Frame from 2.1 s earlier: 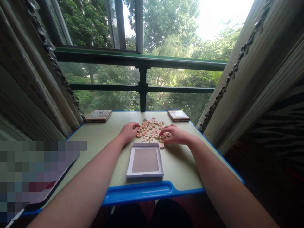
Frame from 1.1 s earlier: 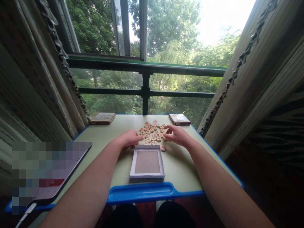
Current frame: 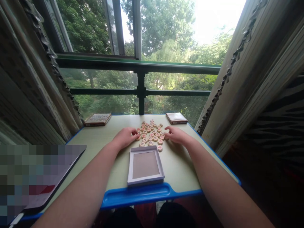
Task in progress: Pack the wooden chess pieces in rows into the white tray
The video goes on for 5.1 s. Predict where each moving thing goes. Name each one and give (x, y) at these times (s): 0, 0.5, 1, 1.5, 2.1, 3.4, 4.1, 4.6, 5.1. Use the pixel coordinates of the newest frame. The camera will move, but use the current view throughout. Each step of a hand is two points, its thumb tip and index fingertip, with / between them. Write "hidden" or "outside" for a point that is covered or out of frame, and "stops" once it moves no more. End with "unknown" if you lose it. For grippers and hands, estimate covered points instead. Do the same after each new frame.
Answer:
left hand: (140, 136)/(138, 137) (142, 138)/(139, 138) (139, 139)/(139, 137) (145, 139)/(144, 133) (137, 134)/(142, 134) (132, 132)/(138, 130) (135, 131)/(140, 129) (138, 130)/(142, 127) (136, 130)/(141, 126)
right hand: (165, 135)/(165, 131) (168, 134)/(167, 136) (169, 133)/(167, 135) (158, 133)/(156, 131) (163, 137)/(159, 137) (164, 137)/(162, 134) (159, 131)/(158, 131) stops

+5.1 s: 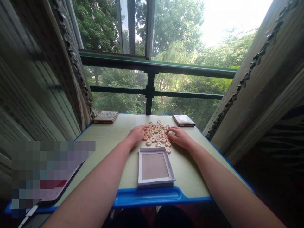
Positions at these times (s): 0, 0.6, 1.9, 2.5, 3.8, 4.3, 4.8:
round wooden chess piece: hidden (160, 124) (146, 157) (145, 156) (142, 153) stops
left hand: (144, 131)/(148, 127) (142, 130)/(146, 127) (142, 129)/(146, 129) (142, 129)/(147, 129) (142, 130)/(147, 130) (144, 128)/(142, 130) (139, 126)/(139, 128)
right hand: (168, 133)/(166, 132) (161, 124)/(158, 124) (148, 154)/(148, 153) (148, 157)/(146, 155) (143, 154)/(143, 154) (151, 141)/(149, 142) (157, 136)/(155, 137)

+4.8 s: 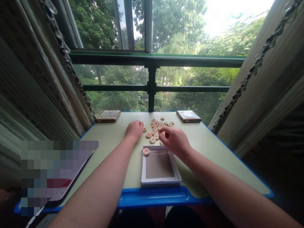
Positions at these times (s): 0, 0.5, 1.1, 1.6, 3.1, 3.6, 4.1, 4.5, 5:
round wooden chess piece: hidden (139, 121) (158, 124) (159, 128) (151, 158) (148, 158) (147, 159) stops
left hand: (142, 123)/(142, 126) (142, 123)/(140, 120) (159, 126)/(157, 120) (159, 126)/(157, 127) (153, 142)/(148, 144) (154, 143)/(148, 146) (154, 142)/(148, 145) (151, 146)/(149, 145) (152, 146)/(149, 146)
right hand: (160, 133)/(159, 134) (162, 132)/(161, 134) (160, 130)/(161, 125) (160, 132)/(159, 128) (155, 159)/(154, 158) (154, 158)/(152, 158) (152, 157)/(152, 157) (150, 158)/(150, 159) (149, 161)/(149, 160)

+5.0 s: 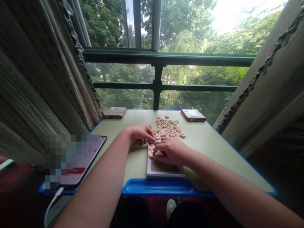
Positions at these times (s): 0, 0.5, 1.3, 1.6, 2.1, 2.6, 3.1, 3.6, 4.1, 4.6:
round wooden chess piece: hidden hidden hidden hidden hidden hidden (162, 118) (164, 125) (165, 131) (164, 134)
left hand: (158, 141)/(155, 141) (157, 141)/(155, 141) (157, 142)/(154, 141) (156, 142)/(154, 141) (156, 142)/(154, 142) (159, 131)/(154, 132) (157, 123)/(153, 126) (167, 129)/(166, 130) (166, 131)/(164, 132) (160, 126)/(157, 130)
right hand: (155, 155)/(155, 154) (155, 155)/(155, 153) (154, 156)/(154, 153) (156, 155)/(154, 150) (157, 149)/(158, 145) (165, 119)/(164, 119) (161, 118)/(164, 118) (165, 125)/(163, 122) (166, 134)/(164, 128) (163, 137)/(164, 134)

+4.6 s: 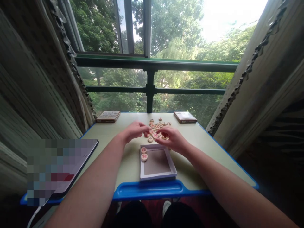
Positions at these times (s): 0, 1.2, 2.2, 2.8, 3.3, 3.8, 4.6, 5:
white square tray: (157, 161) (161, 167) (160, 167) stops
round wooden chess piece: (156, 136) (147, 152) stops
left hand: (152, 128)/(149, 133) (143, 151)/(145, 150) (143, 149)/(146, 149) (143, 148)/(144, 148) (141, 149)/(143, 148) (141, 150)/(143, 149) (147, 133)/(148, 130) (146, 136)/(150, 132)
right hand: (155, 140)/(156, 136) (146, 156)/(147, 151) (147, 154)/(145, 152) (148, 153)/(145, 152) (155, 139)/(154, 141) (169, 133)/(167, 132) (169, 136)/(169, 137) (169, 146)/(170, 143)

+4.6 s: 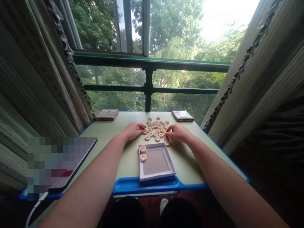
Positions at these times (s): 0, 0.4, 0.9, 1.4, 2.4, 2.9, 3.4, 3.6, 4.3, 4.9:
round wooden chess piece: (167, 143) (167, 142) (163, 139) stops
right hand: (166, 133)/(166, 134) (166, 142)/(167, 140) (165, 140)/(164, 138) (165, 140)/(164, 139) (162, 140)/(165, 138) (167, 136)/(167, 134) (172, 133)/(171, 130) (170, 134)/(170, 132) (169, 129)/(166, 125) (166, 137)/(165, 134)

